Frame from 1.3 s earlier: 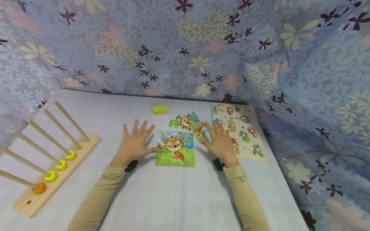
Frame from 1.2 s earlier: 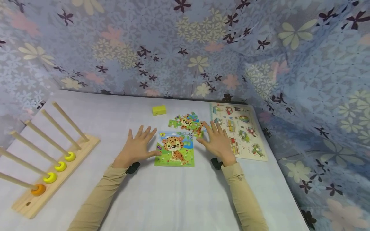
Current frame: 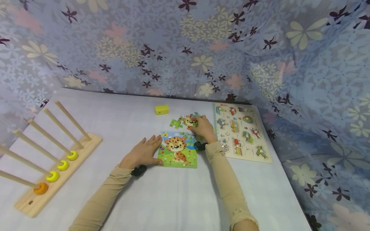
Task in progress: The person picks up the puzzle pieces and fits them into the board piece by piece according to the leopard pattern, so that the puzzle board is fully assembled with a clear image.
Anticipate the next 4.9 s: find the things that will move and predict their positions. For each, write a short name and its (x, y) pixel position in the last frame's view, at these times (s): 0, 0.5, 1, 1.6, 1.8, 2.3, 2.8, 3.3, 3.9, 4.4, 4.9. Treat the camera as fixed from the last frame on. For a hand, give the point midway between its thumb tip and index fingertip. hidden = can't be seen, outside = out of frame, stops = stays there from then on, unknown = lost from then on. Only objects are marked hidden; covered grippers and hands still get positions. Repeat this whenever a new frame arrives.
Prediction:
leopard face puzzle piece: (190, 121) (196, 122) (194, 124) (185, 135) (180, 142) (176, 144) stops
right hand: (194, 124) (201, 123) (201, 124) (192, 130) (189, 137) (185, 141) (184, 142) (184, 139) (181, 121) (180, 123) (183, 125)

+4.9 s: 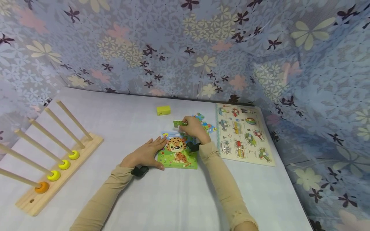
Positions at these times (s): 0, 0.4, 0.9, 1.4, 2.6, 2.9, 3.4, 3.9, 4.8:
green grass corner puzzle piece: (179, 124) (176, 134) (167, 150) (166, 157) (165, 159) stops
right hand: (184, 125) (181, 131) (175, 145) (173, 152) (169, 155) (177, 143) (182, 143) stops

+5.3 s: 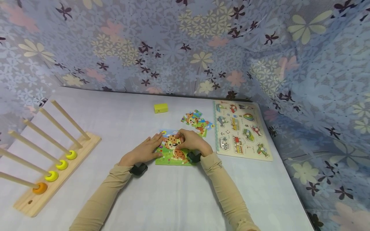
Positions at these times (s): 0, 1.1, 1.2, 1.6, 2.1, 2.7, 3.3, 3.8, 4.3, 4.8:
green and blue edge puzzle piece: (199, 125) (199, 124) (199, 123) (198, 127) (198, 127) (204, 127) (190, 146) stops
right hand: (180, 143) (202, 122) (203, 122) (207, 120) (208, 121) (211, 127) (197, 139) (193, 142) (191, 142) (193, 128)

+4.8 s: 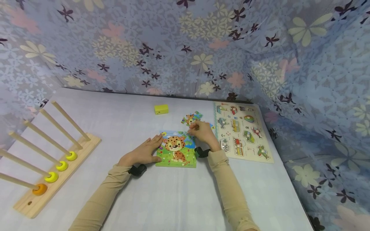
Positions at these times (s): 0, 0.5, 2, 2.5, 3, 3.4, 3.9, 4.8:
leopard cheek and grass puzzle piece: (188, 119) (189, 120) (168, 145) stops
right hand: (193, 129) (194, 117) (177, 140) (173, 143) (172, 144) (174, 143) stops

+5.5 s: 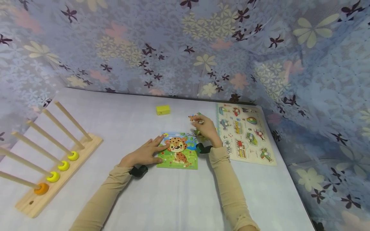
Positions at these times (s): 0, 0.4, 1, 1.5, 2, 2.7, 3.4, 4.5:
blue sky and treetop puzzle piece: (200, 116) (201, 116) (206, 119) (203, 124) (191, 137) stops
right hand: (196, 122) (205, 111) (207, 118) (210, 122) (195, 135) (193, 137) (192, 138) (203, 120)

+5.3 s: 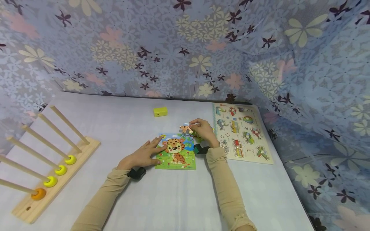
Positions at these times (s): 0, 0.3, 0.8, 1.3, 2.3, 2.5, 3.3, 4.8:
leopard forehead and sky puzzle piece: (186, 129) (177, 135) (175, 139) stops
leopard ear and sun puzzle piece: (207, 127) (207, 127) (207, 127) (207, 127) hidden hidden (207, 127) (171, 132)
right hand: (194, 125) (185, 131) (182, 136) (182, 136) (193, 129) (204, 124) (210, 125) (180, 130)

